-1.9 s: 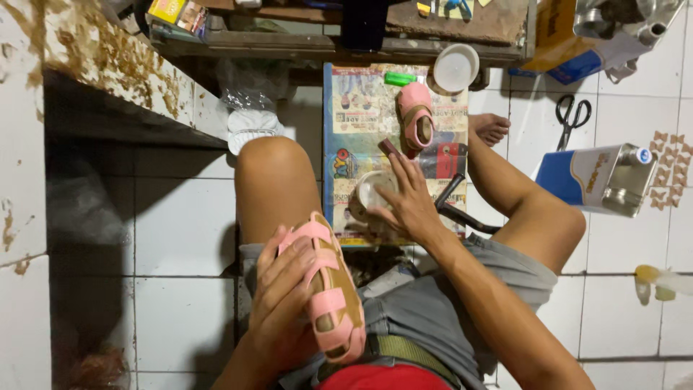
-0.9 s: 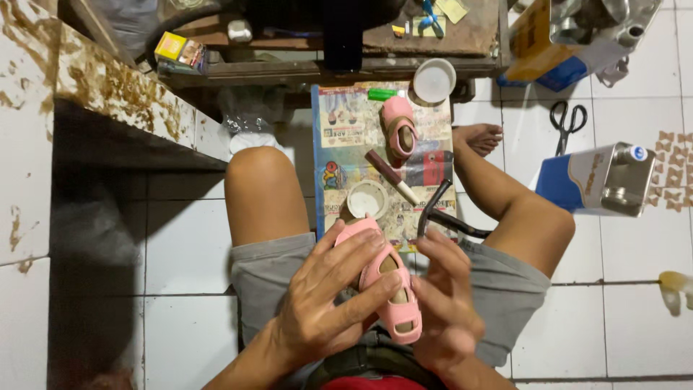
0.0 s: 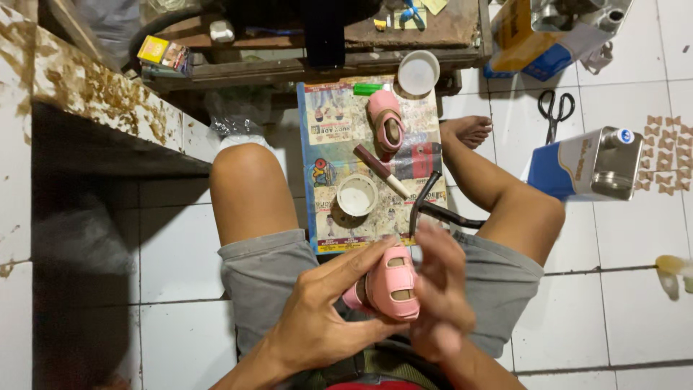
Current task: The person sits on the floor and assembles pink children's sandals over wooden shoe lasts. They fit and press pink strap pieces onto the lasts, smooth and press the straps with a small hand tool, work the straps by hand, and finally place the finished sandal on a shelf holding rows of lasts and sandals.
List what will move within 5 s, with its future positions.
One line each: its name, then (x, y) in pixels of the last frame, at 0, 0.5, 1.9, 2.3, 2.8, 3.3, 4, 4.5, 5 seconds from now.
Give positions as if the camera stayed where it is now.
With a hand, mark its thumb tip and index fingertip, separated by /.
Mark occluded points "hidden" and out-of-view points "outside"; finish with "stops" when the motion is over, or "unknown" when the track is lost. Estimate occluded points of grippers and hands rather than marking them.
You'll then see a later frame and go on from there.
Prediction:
pink sandal on wooden last: (387, 284) (387, 297) (325, 276) (368, 294) (381, 304) (383, 287) (375, 272) (374, 269) (389, 283)
left hand: (396, 325)/(389, 240) (399, 335)/(396, 249) (320, 277)/(330, 223) (374, 298)/(375, 226) (386, 297)/(394, 236) (383, 271)/(393, 225) (373, 246)/(385, 218) (373, 242)/(384, 222) (381, 243)/(404, 253)
right hand: (457, 324)/(411, 273) (453, 319)/(416, 269) (392, 222)/(378, 219) (437, 287)/(395, 231) (420, 291)/(407, 246) (438, 331)/(407, 281) (440, 360)/(402, 298) (439, 363)/(403, 297) (445, 373)/(402, 309)

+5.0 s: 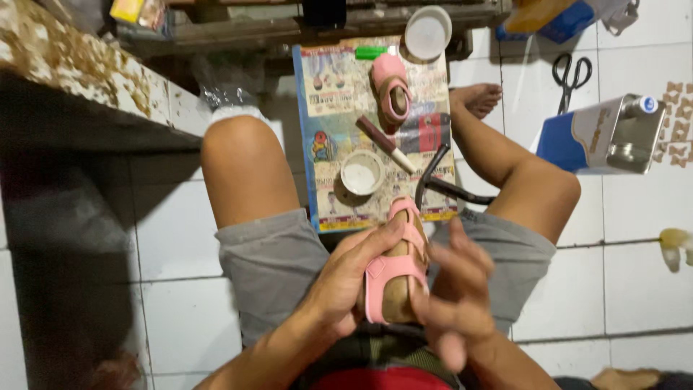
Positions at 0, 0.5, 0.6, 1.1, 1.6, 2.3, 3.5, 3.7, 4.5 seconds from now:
pink sandal on wooden last: (397, 264) (388, 247) (392, 254) (390, 265) (395, 277) (405, 301) (415, 288) (418, 287) (418, 280)
left hand: (389, 223)/(413, 232) (376, 209)/(412, 209) (378, 225)/(402, 196) (398, 259)/(391, 195) (403, 273)/(397, 202) (418, 309)/(413, 224) (429, 341)/(427, 227) (426, 342)/(432, 234) (403, 310)/(433, 256)
right hand: (459, 360)/(412, 292) (450, 368)/(414, 292) (462, 353)/(417, 280) (465, 364)/(425, 281) (474, 353)/(424, 285) (484, 334)/(432, 265) (506, 355)/(452, 284) (516, 357)/(458, 285) (511, 342)/(451, 276)

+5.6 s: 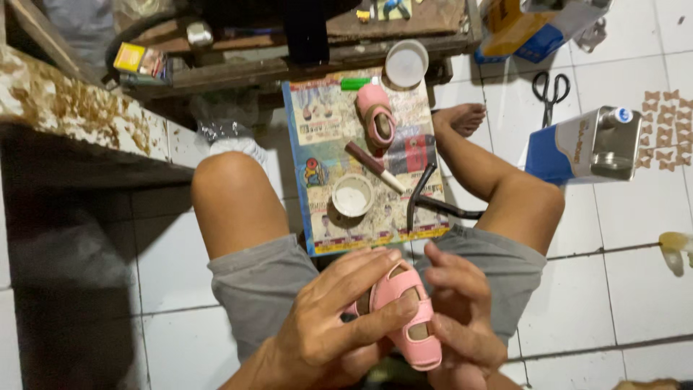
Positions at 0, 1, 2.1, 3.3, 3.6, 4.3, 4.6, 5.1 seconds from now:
pink sandal on wooden last: (397, 309) (386, 301) (344, 253) (380, 294) (388, 306) (390, 293) (383, 296) (333, 279)
left hand: (389, 326)/(411, 303) (410, 333)/(420, 331) (296, 206)/(353, 206) (358, 288)/(378, 243) (387, 329)/(377, 245) (390, 329)/(388, 267) (374, 308)/(383, 297) (277, 232)/(341, 227)
right hand: (485, 383)/(434, 320) (477, 339)/(410, 282) (354, 328)/(342, 271) (427, 312)/(387, 244) (452, 341)/(404, 269) (482, 345)/(420, 286) (512, 348)/(423, 293) (426, 298)/(371, 234)

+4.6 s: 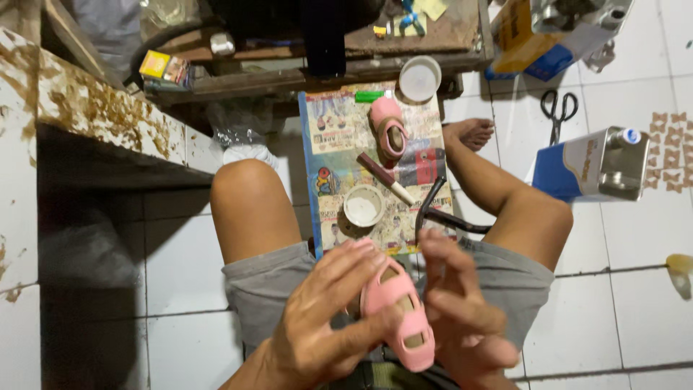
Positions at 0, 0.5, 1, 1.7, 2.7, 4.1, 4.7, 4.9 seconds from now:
pink sandal on wooden last: (392, 307) (344, 287) (338, 289) (366, 321) (264, 277) outside hidden hidden
left hand: (387, 317)/(399, 306) (292, 239)/(354, 237) (280, 241)/(339, 237) (319, 269)/(363, 294) (231, 247)/(268, 228) unknown
right hand: (524, 362)/(437, 304) (440, 309)/(387, 244) (404, 307)/(375, 241) (392, 332)/(370, 270) (350, 216)/(341, 208) outside (426, 223)/(438, 193) (434, 245)/(448, 219)

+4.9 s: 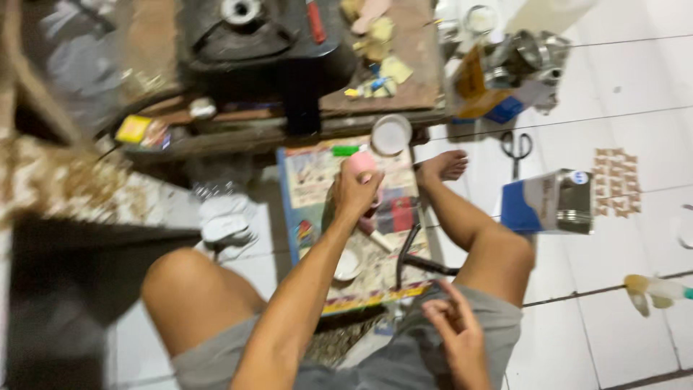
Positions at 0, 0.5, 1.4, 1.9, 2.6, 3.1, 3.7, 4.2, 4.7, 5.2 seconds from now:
pink sandal on wooden last: (363, 177) (284, 193) (363, 374) (372, 381) (369, 377) (370, 380) (368, 375) (367, 378) (363, 353) (315, 352)
left hand: (389, 163)/(352, 143) (249, 195)/(285, 167) outside/(366, 385) outside/(378, 388) outside/(367, 376) outside outside outside (373, 361)/(359, 338) (327, 368)/(300, 352)
right hand: (428, 302)/(439, 272) (343, 280)/(342, 244) (419, 372)/(373, 321) (428, 388)/(396, 350) outside/(387, 353) outside/(400, 379) outside/(392, 376) outside/(389, 371) outside/(397, 383) (341, 275)/(343, 246)

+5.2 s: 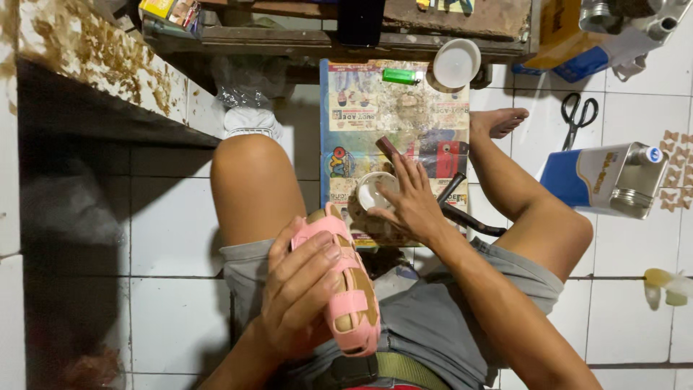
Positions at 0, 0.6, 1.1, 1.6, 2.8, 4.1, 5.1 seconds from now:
pink sandal on wooden last: (340, 282) (391, 269) (420, 290) (420, 296) (420, 325) (390, 295) (408, 289)
left hand: (357, 299)/(336, 278) (396, 282)/(406, 269) (416, 304)/(425, 255) (421, 335)/(423, 252) (441, 348)/(443, 289) (401, 303)/(401, 223) (416, 267)/(420, 227)
right hand: (368, 213)/(376, 182) (455, 329)/(426, 281) (483, 325)/(432, 266) (483, 333)/(437, 272) (490, 341)/(450, 276) (432, 291)/(420, 237) (494, 368)/(437, 303)

